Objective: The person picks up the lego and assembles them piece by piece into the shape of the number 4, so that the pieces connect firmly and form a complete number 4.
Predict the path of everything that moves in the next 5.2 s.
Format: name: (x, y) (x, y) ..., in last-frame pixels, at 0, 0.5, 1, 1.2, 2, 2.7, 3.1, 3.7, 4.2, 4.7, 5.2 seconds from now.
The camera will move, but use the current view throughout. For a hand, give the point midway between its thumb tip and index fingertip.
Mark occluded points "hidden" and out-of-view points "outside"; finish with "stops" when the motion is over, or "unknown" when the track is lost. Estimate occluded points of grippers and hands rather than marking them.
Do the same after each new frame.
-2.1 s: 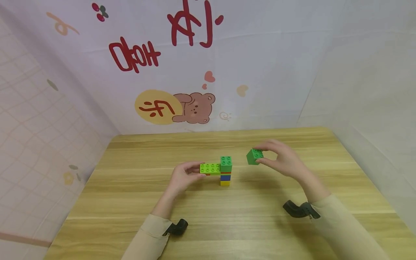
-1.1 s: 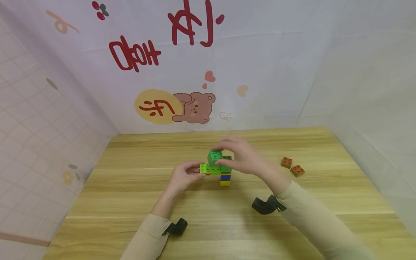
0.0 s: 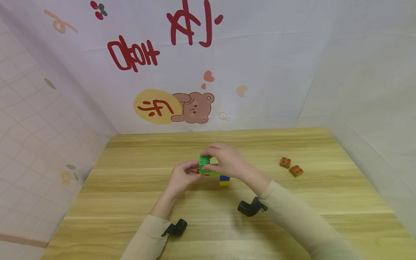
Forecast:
right hand: (202, 164) (201, 165) (201, 165) (201, 166) (202, 167) (202, 166) (206, 163) (230, 160) (253, 168) (273, 173) (293, 173)

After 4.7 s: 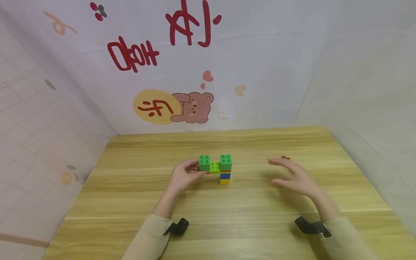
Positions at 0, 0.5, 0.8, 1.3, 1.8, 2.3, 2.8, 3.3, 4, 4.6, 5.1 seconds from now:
brown square lego brick: (296, 169) (296, 169) (296, 169) (296, 169) (296, 169) (296, 171) (294, 173) (280, 170) (261, 166) (243, 158) (232, 155)
right hand: (272, 172) (292, 172) (296, 170) (297, 170) (297, 171) (297, 172) (295, 174) (282, 172) (262, 168) (244, 160) (232, 157)

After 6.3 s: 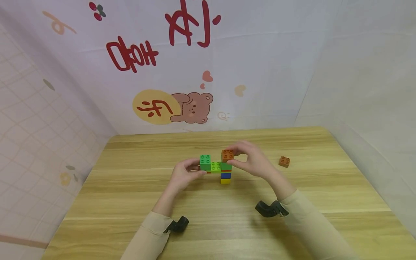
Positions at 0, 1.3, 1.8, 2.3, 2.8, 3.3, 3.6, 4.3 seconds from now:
right hand: (227, 158) (227, 158) (226, 159) (227, 158) (227, 162) (230, 164) (239, 165) (268, 170)

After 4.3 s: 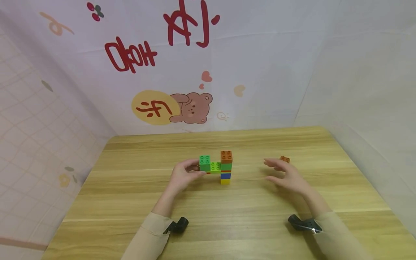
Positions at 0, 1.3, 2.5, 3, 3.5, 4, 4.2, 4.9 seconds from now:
brown square lego brick: (285, 160) (285, 160) (276, 158) (259, 151) (247, 147) (231, 145) (221, 147) (204, 157)
right hand: (267, 170) (286, 161) (277, 159) (261, 152) (249, 148) (233, 146) (222, 148) (203, 159)

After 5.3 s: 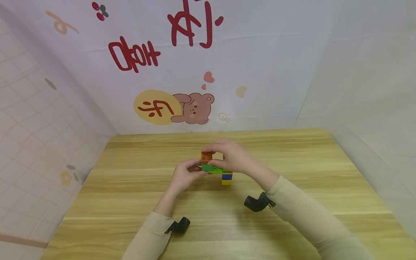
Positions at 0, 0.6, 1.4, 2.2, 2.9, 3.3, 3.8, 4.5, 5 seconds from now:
right hand: (204, 159) (205, 160) (207, 159) (211, 157) (226, 159) (229, 160) (232, 166) stops

